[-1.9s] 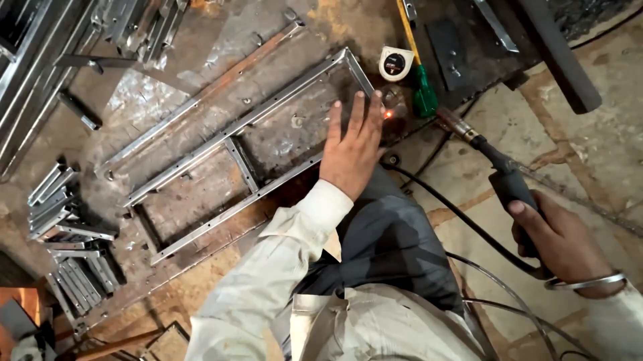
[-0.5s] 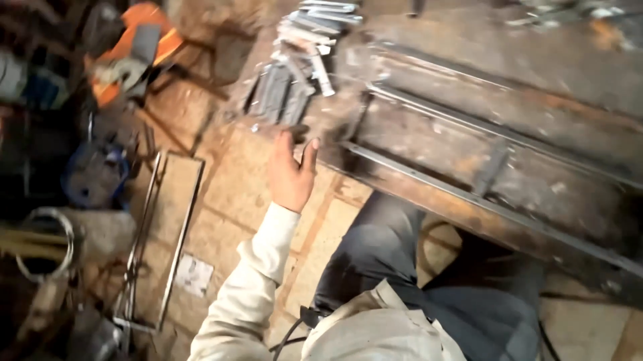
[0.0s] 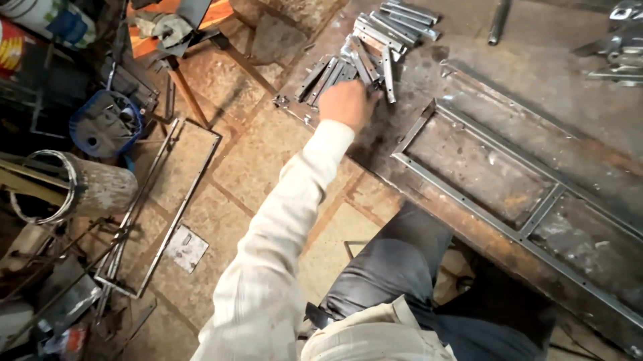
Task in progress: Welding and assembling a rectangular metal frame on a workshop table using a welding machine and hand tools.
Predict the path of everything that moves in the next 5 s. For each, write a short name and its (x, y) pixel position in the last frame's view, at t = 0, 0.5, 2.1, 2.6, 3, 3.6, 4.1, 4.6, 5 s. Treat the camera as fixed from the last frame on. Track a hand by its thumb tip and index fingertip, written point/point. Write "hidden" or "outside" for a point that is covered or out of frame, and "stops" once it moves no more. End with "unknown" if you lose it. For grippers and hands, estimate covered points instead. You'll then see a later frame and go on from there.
short mitred steel tube: (364, 92) (350, 131) (359, 170) (433, 212) (417, 189) (408, 135) (407, 128) (416, 133) (410, 135)
left hand: (380, 96)/(358, 99) (361, 123)/(354, 133) (371, 175)/(368, 167) (427, 230)/(428, 217) (412, 204)/(403, 194) (397, 156)/(390, 145) (399, 147)/(379, 141) (401, 152)/(391, 147) (393, 159)/(384, 151)

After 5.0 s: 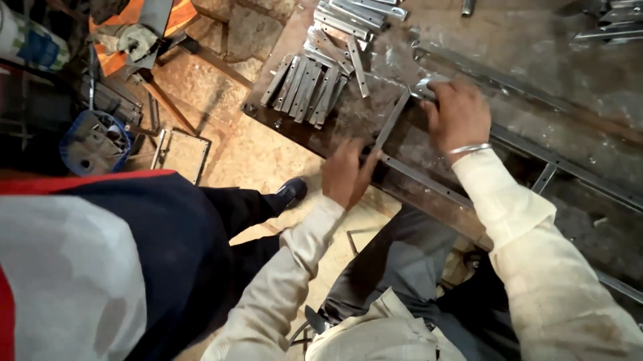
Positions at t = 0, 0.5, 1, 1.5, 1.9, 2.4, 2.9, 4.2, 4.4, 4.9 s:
short mitred steel tube: (390, 122) (395, 117) (395, 114) (399, 117) (402, 113) (401, 110) (397, 111) stops
left hand: (378, 151)/(366, 143) (401, 123)/(387, 116) (400, 118)/(385, 116) (407, 120)/(390, 115) (411, 119)/(415, 89) (407, 114)/(409, 84) (402, 120)/(387, 117) (399, 112)/(385, 112) stops
right hand: (424, 104)/(431, 88) (410, 100)/(422, 92) (411, 94)/(427, 91) (454, 51)/(457, 82) (447, 77)/(461, 84) (442, 107)/(465, 102) (430, 97)/(445, 89) (406, 85)/(422, 84) stops

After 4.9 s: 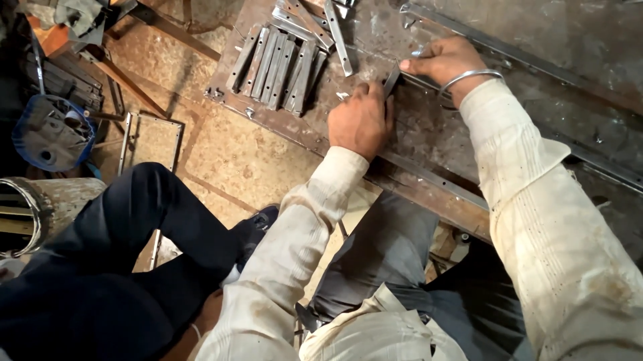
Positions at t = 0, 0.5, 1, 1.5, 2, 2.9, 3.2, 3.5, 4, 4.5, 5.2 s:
short mitred steel tube: (387, 91) (388, 89) (388, 90) (412, 93) (383, 92) (384, 88) (381, 90) stops
left hand: (391, 97)/(376, 96) (392, 95)/(377, 95) (391, 98)/(376, 98) (416, 101)/(396, 100) (388, 98)/(371, 98) (386, 98)/(372, 99) stops
right hand: (402, 67)/(415, 66) (404, 66)/(423, 65) (494, 57)/(501, 66) outside (418, 45)/(447, 39) (403, 68)/(418, 58) (395, 69)/(414, 63) stops

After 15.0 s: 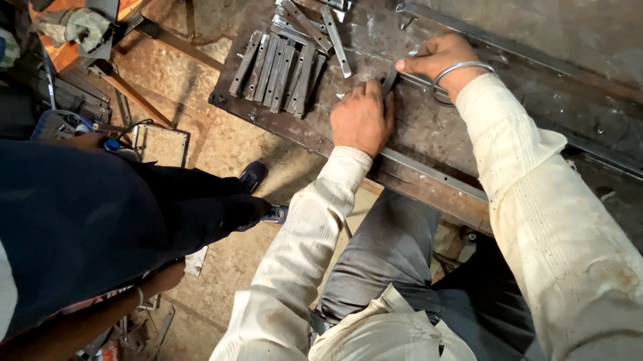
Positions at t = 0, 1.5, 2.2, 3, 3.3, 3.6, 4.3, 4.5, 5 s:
black welding torch: hidden hidden hidden (472, 112) (470, 110) (468, 109) (473, 108) (503, 91) (484, 122)
short mitred steel tube: (386, 88) (403, 103) (392, 96) (387, 94) stops
left hand: (391, 94)/(375, 95) (406, 99)/(385, 98) (395, 102)/(381, 103) (390, 101)/(377, 103) (389, 101)/(377, 102) (388, 108)/(378, 102) (386, 106)/(376, 103) (388, 103)/(375, 104) (389, 102)/(375, 102)
right hand: (397, 68)/(416, 66) outside unknown

